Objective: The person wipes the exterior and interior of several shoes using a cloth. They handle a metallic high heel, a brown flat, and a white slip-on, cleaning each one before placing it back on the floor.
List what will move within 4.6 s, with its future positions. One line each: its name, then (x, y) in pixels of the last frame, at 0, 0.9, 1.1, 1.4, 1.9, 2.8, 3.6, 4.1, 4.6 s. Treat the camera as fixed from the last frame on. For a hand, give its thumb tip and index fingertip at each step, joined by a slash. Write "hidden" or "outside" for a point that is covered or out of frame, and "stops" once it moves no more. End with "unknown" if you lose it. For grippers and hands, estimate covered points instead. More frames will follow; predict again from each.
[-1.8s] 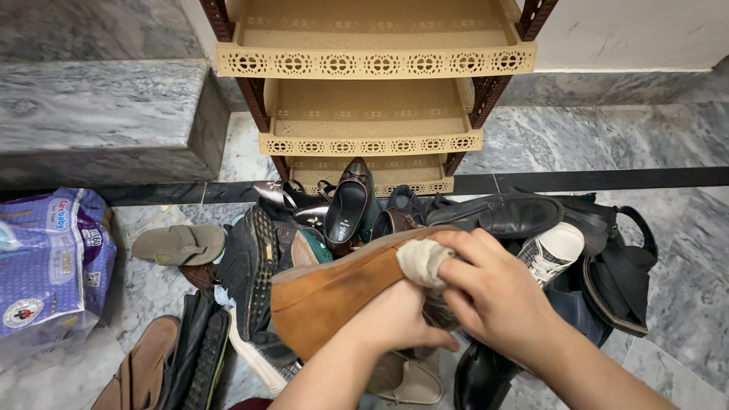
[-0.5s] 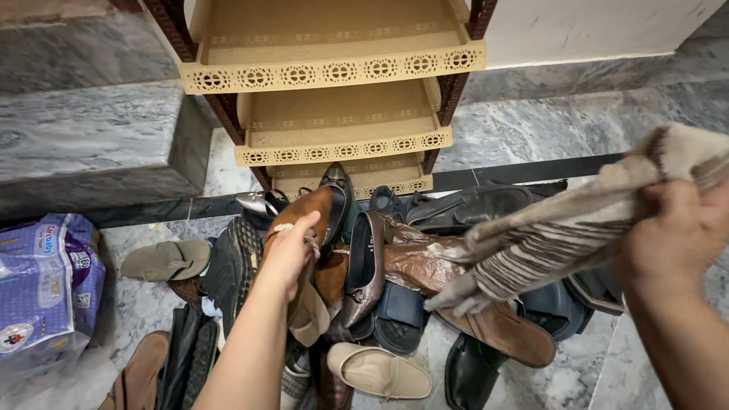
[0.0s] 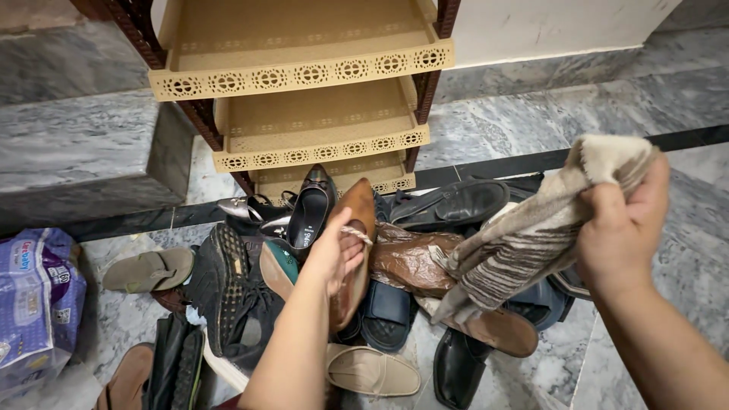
brown suede flat with braided strap: (354, 251) (320, 233) stops
brown suede flat with braided strap: (322, 287) (330, 307) (319, 290) (286, 244) (451, 224) (389, 214) (292, 295) (325, 272) (339, 270)
grey-beige striped cloth: (535, 233) (496, 249) (489, 248) (479, 248) (443, 310) (410, 315) (384, 232) (427, 231) (420, 233)
left hand: (345, 211)/(353, 227) (336, 287)/(314, 290) (310, 255)/(296, 262) (253, 214)/(266, 234) (410, 309)/(404, 304) (296, 229)/(358, 227) (431, 320)/(421, 254) (368, 293)/(394, 228) (341, 270)/(397, 229)
right hand: (601, 179)/(609, 159) (524, 198)/(522, 172) (520, 193)/(521, 171) (508, 195)/(503, 172) (526, 182)/(445, 189) (422, 268)/(404, 223) (402, 262)/(389, 244) (443, 214)/(434, 187) (441, 218)/(433, 197)

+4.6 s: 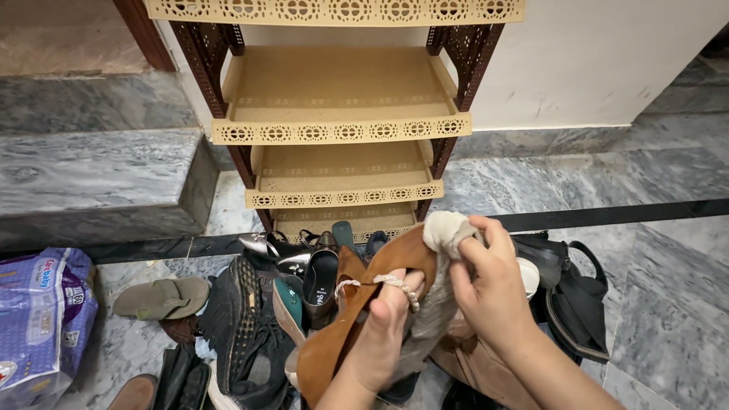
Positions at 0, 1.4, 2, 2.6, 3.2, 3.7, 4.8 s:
brown suede flat with braided strap: (364, 302) (390, 267) (401, 265) (373, 249) (350, 258) (344, 333) (347, 345)
grey-beige striped cloth: (439, 273) (426, 297) (443, 268) (414, 301) (396, 328) (410, 287) (396, 303)
left hand: (366, 301)/(413, 268) (278, 276)/(361, 265) (295, 274)/(373, 275) (254, 276)/(341, 266) (370, 277)/(370, 249) (422, 337)/(423, 309) (432, 353)/(437, 316)
right hand: (458, 261)/(452, 241) (440, 279)/(432, 266) (442, 265)/(442, 257) (415, 291)/(413, 263) (419, 307)/(404, 284) (426, 305)/(419, 291) (407, 333)/(400, 305)

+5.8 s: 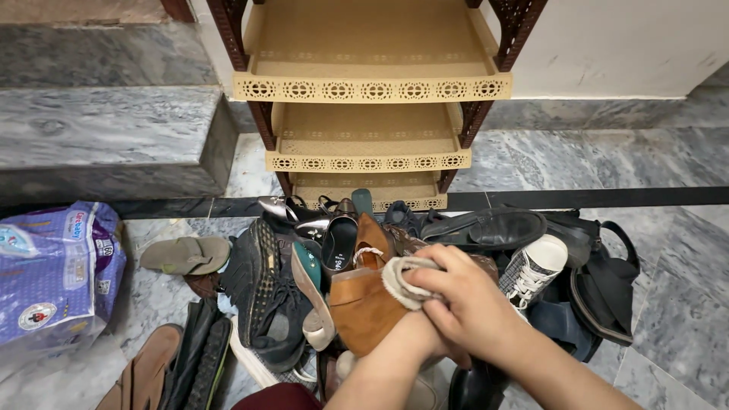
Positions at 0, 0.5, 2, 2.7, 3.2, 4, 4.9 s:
brown suede flat with braided strap: (370, 307) (371, 296) (452, 262) (413, 218) (495, 209) (449, 225) (387, 227)
grey-beige striped cloth: (408, 281) (445, 246) (500, 261) (433, 316) (450, 322) (478, 251) (432, 291)
left hand: (463, 344)/(472, 301) (484, 361)/(468, 289) (313, 221)/(410, 249) (286, 211)/(387, 205) (471, 290)/(448, 264) (440, 240)/(417, 265) (356, 197)/(372, 190)
right hand: (428, 300)/(408, 277) (462, 260)/(443, 236) (537, 229)/(545, 211) (411, 317)/(399, 257) (448, 271)/(434, 251) (472, 229)/(475, 208) (445, 288)/(441, 271)

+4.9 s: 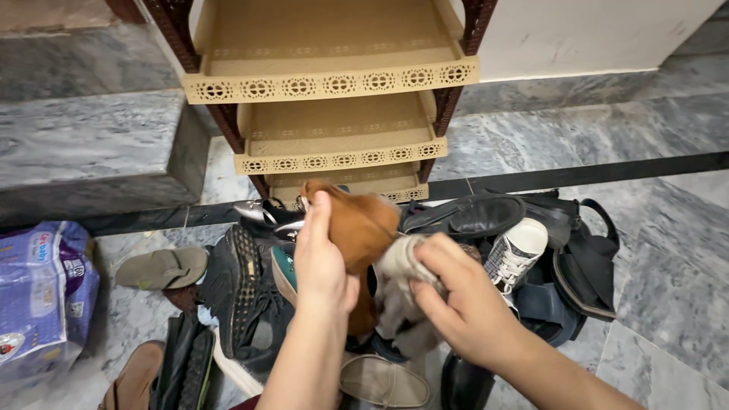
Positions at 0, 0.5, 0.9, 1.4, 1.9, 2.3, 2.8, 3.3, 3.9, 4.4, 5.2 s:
brown suede flat with braided strap: (355, 225) (368, 224) (382, 237) (391, 253) (366, 245) (384, 231) (367, 244) (343, 244) (287, 236) (298, 251) (298, 251)
grey-beige striped cloth: (404, 290) (413, 275) (442, 254) (445, 252) (432, 246) (388, 265) (403, 252) (389, 295) (498, 243) (453, 244) (397, 251)
left hand: (317, 198)/(337, 188) (383, 225)/(394, 216) (379, 234)/(396, 229) (395, 255)/(411, 248) (399, 248)/(412, 244) (323, 247)/(389, 229) (330, 215)/(367, 199) (301, 217)/(337, 200) (327, 285)/(319, 276) (435, 271)/(423, 243) (358, 221)/(382, 196)
right hand: (417, 285)/(412, 268) (431, 252)/(425, 238) (462, 226)/(458, 207) (430, 251)/(438, 218) (448, 242)/(440, 223) (413, 290)/(395, 267) (406, 270)/(403, 234) (401, 289)/(388, 265) (568, 196)/(569, 173) (474, 240)/(466, 213) (420, 301)/(413, 236)

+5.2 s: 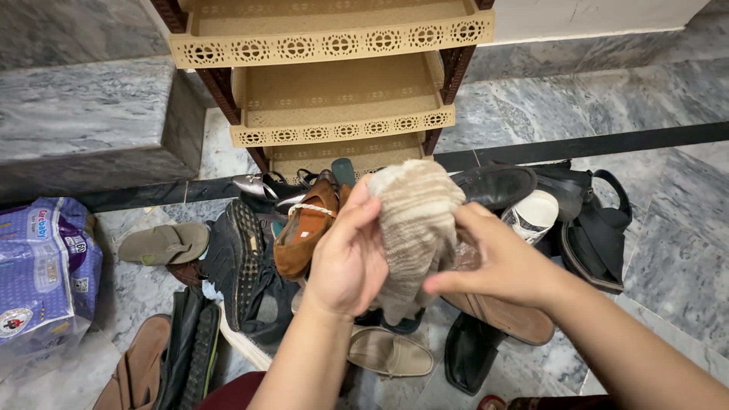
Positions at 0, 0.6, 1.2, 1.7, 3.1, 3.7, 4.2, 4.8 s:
grey-beige striped cloth: (412, 233) (486, 237) (543, 249) (581, 276) (435, 305) (453, 246) (478, 288) (507, 252)
cream slip-on loafer: (387, 353) (387, 353) (383, 356) (451, 331) (400, 233) (380, 296) (410, 338) (482, 333)
left hand: (372, 200)/(399, 174) (427, 248)/(426, 254) (388, 360)/(385, 355) (432, 312)/(434, 327) (389, 169)/(405, 154) (367, 187)/(395, 166) (371, 190)/(407, 162) (407, 214)/(441, 182)
right hand: (434, 285)/(428, 218) (533, 162)/(483, 177) (662, 169)/(597, 172) (699, 203)/(631, 209) (464, 197)/(448, 194) (456, 221)/(493, 176) (518, 220)/(544, 177) (540, 208)/(562, 163)

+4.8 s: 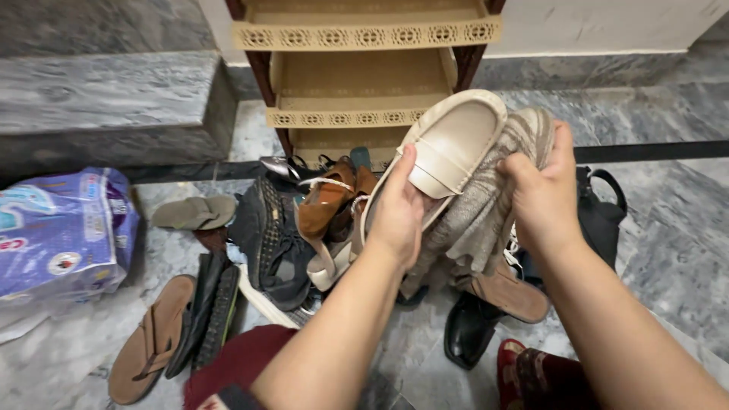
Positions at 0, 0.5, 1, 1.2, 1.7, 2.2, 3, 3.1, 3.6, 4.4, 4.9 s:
grey-beige striped cloth: (484, 199) (494, 185) (471, 183) (458, 189) (451, 192) (453, 195) (454, 202) (456, 200) (481, 197) (429, 201) (441, 200)
cream slip-on loafer: (433, 165) (411, 178) (411, 180) (401, 185) (404, 174) (407, 174) (407, 178) (407, 180) (376, 174) (396, 187) (401, 182)
left hand: (406, 152)/(437, 141) (388, 156)/(422, 156) (406, 175)/(427, 165) (394, 172)/(420, 164) (416, 172)/(431, 154) (425, 177)/(437, 156) (418, 177)/(437, 160) (412, 174)/(436, 164) (357, 158)/(387, 145) (370, 168)/(429, 163) (375, 169)/(434, 163)
right hand: (510, 163)/(528, 128) (513, 157)/(530, 131) (469, 164)/(479, 143) (457, 170)/(466, 153) (451, 175)/(458, 155) (456, 178)/(462, 159) (460, 179)/(465, 164) (462, 179)/(466, 163) (516, 153)/(533, 137) (439, 196)/(437, 169) (451, 200)/(450, 172)

